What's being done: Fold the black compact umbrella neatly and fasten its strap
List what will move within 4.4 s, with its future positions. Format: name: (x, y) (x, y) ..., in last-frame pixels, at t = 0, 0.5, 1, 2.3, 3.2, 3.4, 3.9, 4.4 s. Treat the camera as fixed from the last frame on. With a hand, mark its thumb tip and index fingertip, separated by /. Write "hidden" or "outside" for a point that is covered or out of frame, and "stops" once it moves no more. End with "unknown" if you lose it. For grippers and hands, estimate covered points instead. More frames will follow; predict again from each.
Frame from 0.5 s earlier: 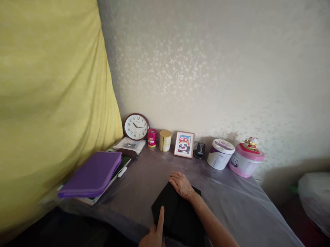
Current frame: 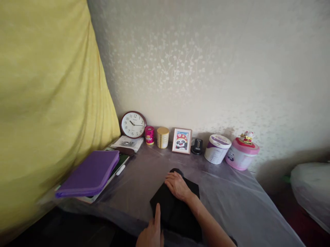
right hand: (168, 179)/(165, 180) (204, 200)/(197, 193) (202, 212)/(194, 209) (161, 183)/(158, 183) (164, 187)/(161, 185) (166, 176)/(164, 178) (163, 185)/(161, 185) (198, 185)/(193, 182)

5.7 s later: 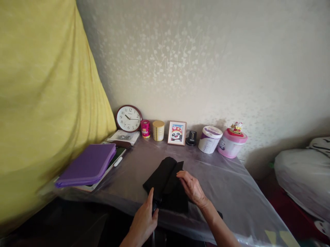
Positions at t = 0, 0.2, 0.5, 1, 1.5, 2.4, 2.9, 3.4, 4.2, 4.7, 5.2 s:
left hand: (155, 209)/(152, 188) (155, 209)/(152, 188) (156, 209)/(152, 189) (155, 209)/(149, 187) (156, 210)/(156, 188) (155, 210)/(153, 188) (155, 208)/(153, 188) (155, 209)/(152, 188) (156, 204)/(151, 187) (156, 202)/(149, 187) unknown
right hand: (182, 180)/(176, 177) (173, 173)/(168, 171) (164, 169)/(159, 168) (157, 171)/(154, 171) (157, 177)/(154, 175) (166, 162)/(164, 159) (181, 172)/(176, 170) (192, 188)/(185, 180) (192, 188)/(183, 183) (187, 183)/(181, 181) (172, 169)/(166, 167)

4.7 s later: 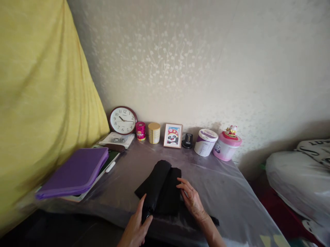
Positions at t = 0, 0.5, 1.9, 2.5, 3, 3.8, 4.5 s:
right hand: (183, 189)/(178, 188) (168, 175)/(162, 173) (155, 192)/(150, 189) (164, 163)/(161, 161) (167, 170)/(164, 165) (182, 179)/(183, 173) (175, 178)/(175, 173)

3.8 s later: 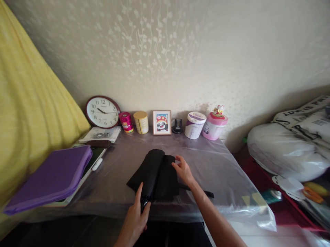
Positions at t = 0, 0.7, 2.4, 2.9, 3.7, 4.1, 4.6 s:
left hand: (149, 199)/(140, 185) (150, 200)/(140, 185) (148, 201)/(141, 185) (147, 202)/(137, 184) (149, 202)/(147, 183) (150, 199)/(146, 179) (149, 199)/(142, 181)
right hand: (174, 163)/(175, 157) (167, 164)/(167, 159) (150, 158)/(155, 151) (149, 159)/(154, 152) (149, 159)/(154, 153) (148, 160)/(153, 153) (146, 171)/(142, 170)

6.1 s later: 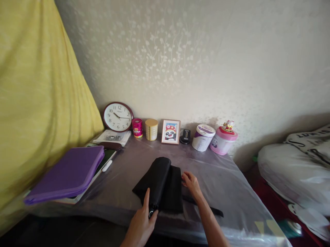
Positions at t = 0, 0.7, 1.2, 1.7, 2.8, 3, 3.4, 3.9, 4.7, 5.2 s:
right hand: (184, 174)/(182, 173) (181, 174)/(179, 180) (181, 174)/(179, 178) (179, 171)/(180, 178) (159, 165)/(163, 161) (157, 166)/(163, 162) (154, 174)/(155, 167) (151, 182)/(150, 175) (160, 178)/(155, 173) (167, 160)/(166, 157)

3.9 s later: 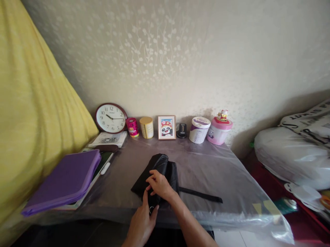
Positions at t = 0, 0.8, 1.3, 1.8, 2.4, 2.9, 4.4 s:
right hand: (149, 179)/(148, 172) (158, 174)/(153, 170) (165, 156)/(164, 153) (180, 169)/(177, 170) (175, 166)/(174, 171) (172, 164)/(172, 170) (154, 165)/(155, 159)

